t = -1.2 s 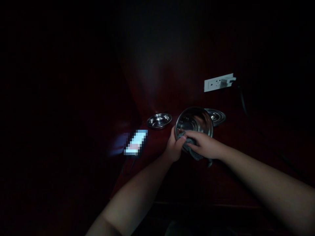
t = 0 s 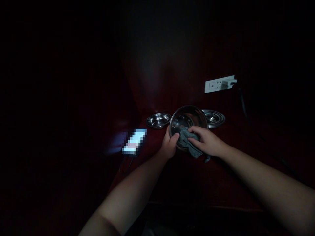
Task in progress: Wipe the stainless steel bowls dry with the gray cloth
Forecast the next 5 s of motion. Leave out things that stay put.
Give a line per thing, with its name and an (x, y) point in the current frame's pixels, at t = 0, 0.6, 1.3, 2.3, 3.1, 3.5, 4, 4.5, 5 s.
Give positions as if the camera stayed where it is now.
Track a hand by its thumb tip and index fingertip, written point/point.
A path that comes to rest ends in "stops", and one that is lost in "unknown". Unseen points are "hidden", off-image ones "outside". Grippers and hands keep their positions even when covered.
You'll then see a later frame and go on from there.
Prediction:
gray cloth: (191, 142) (193, 140) (198, 132) (198, 119) (191, 146) (190, 146) (196, 124) (192, 140) (189, 144)
left hand: (179, 133)/(177, 123) (177, 133)/(175, 123) (178, 134)/(175, 124) (182, 136)/(179, 124) (182, 135)/(178, 122) (185, 137)/(182, 124) stops
right hand: (189, 139)/(188, 137) (191, 136)/(190, 134) (196, 128)/(195, 125) (202, 124)/(197, 119) (187, 143)/(183, 143) (185, 141)/(181, 139) (201, 125)/(195, 119) (193, 137)/(190, 133) (187, 139)/(182, 136)

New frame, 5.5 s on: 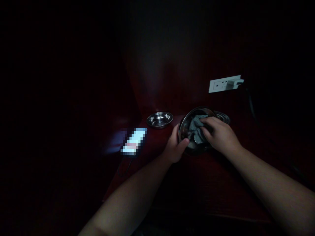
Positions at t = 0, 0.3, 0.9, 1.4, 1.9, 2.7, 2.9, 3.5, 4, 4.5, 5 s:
large stainless steel bowl: (198, 130) (195, 128) (197, 129) (194, 129) (192, 129) (194, 131) (191, 128) (192, 126) (198, 131) (192, 127) (193, 126)
gray cloth: (198, 128) (194, 136) (193, 146) (208, 125) (219, 119) (208, 128) (205, 129) (202, 124) (204, 116) (194, 127) (193, 141)
left hand: (190, 139)/(185, 123) (188, 137)/(183, 122) (189, 139)/(185, 123) (187, 137)/(183, 123) (184, 136)/(181, 124) (184, 138)/(182, 125) (182, 136)/(178, 123) (187, 136)/(178, 120) (192, 139)/(186, 124) (188, 136)/(182, 122) (189, 136)/(182, 123)
right hand: (202, 128)/(198, 122) (198, 133)/(193, 129) (190, 142)/(185, 139) (211, 124)/(210, 119) (223, 119)/(225, 112) (207, 124)/(206, 124) (203, 126)/(204, 125) (206, 127)/(207, 123) (210, 124)/(204, 120) (203, 134)/(197, 129) (194, 147)/(188, 142)

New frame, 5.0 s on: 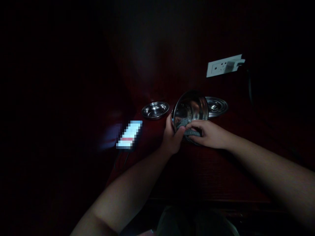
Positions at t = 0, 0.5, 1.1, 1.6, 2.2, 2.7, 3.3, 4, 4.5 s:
large stainless steel bowl: (190, 115) (190, 115) (197, 116) (203, 120) (197, 117) stops
gray cloth: (190, 130) (191, 132) (190, 132) (197, 115) (196, 115) (194, 130) (194, 132) stops
left hand: (185, 126)/(178, 113) (185, 125)/(178, 113) (191, 129)/(184, 112) (193, 133)/(187, 112) (192, 129)/(185, 113) (191, 128)/(183, 112) (191, 128)/(185, 113) stops
right hand: (191, 137)/(185, 132) (193, 140)/(181, 132) (191, 130)/(184, 130) (205, 115)/(196, 107) (203, 117)/(195, 116) (197, 129)/(191, 127) (195, 132)/(190, 131) stops

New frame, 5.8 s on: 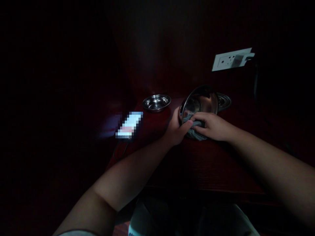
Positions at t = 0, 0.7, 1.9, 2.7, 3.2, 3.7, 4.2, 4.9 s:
gray cloth: (195, 127) (195, 127) (202, 111) (199, 125) (198, 127) (206, 111) (217, 103) (214, 108)
left hand: (193, 121)/(188, 108) (193, 121)/(188, 109) (196, 125)/(191, 109) (192, 121)/(185, 105) (191, 122)/(184, 105) (189, 121)/(183, 104) (186, 121)/(183, 106) (187, 121)/(186, 107)
right hand: (193, 127)/(189, 126) (193, 127)/(189, 126) (206, 108)/(203, 100) (195, 118)/(196, 120) (192, 121)/(192, 123) (206, 107)/(206, 105) (219, 99)/(217, 98) (214, 99)/(215, 102)

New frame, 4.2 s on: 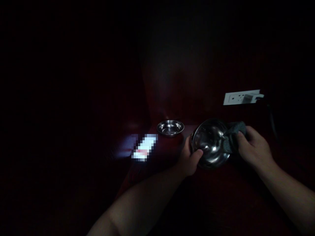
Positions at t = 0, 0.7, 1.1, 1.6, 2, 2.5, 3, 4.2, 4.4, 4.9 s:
large stainless steel bowl: (211, 143) (216, 147) (218, 147) (222, 152) (220, 153) (218, 147) (216, 142) (209, 143) (210, 141) (216, 148)
gray cloth: (234, 136) (231, 142) (231, 141) (233, 140) (232, 139) (233, 140) (233, 139) (226, 143) (225, 144) (230, 141)
left hand: (203, 151)/(199, 136) (204, 152)/(202, 137) (206, 153)/(202, 138) (208, 151)/(207, 141) (205, 154)/(208, 144) (204, 151)/(204, 141) (206, 152)/(199, 134) (197, 146)/(199, 142) (199, 147)/(197, 136) (200, 146)/(201, 141)
right hand: (236, 133)/(233, 132) (231, 132)/(232, 135) (229, 133)/(232, 136) (231, 136)/(241, 139) (229, 136)/(238, 139) (232, 132)/(235, 138) (232, 132)/(231, 135) (223, 135)/(221, 136) (220, 136)/(220, 137) (225, 136)/(232, 138)

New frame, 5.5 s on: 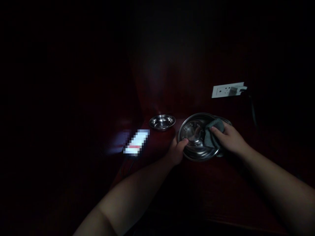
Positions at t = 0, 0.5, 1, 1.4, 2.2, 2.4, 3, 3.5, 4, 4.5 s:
large stainless steel bowl: (200, 137) (200, 136) (199, 135) (197, 133) (196, 130) (195, 131) (193, 128) (200, 130) (201, 134) (199, 131)
gray cloth: (213, 134) (213, 134) (212, 134) (211, 138) (208, 137) (206, 136) (207, 132) (214, 129) (216, 126) (212, 125)
left hand: (188, 139)/(191, 136) (188, 138)/(189, 132) (188, 138)/(188, 131) (186, 136)/(187, 131) (185, 136)/(184, 126) (184, 135)/(183, 126) (184, 135)/(183, 128) (184, 136)/(186, 130) (185, 134)/(194, 138) (182, 134)/(189, 132)
right hand: (209, 128)/(209, 127) (209, 128)/(209, 129) (208, 129)/(208, 130) (207, 130)/(206, 133) (208, 126)/(205, 131) (211, 124)/(204, 129) (206, 129)/(204, 129) (211, 125)/(210, 128) (215, 124)/(215, 125) (211, 127)/(218, 126)

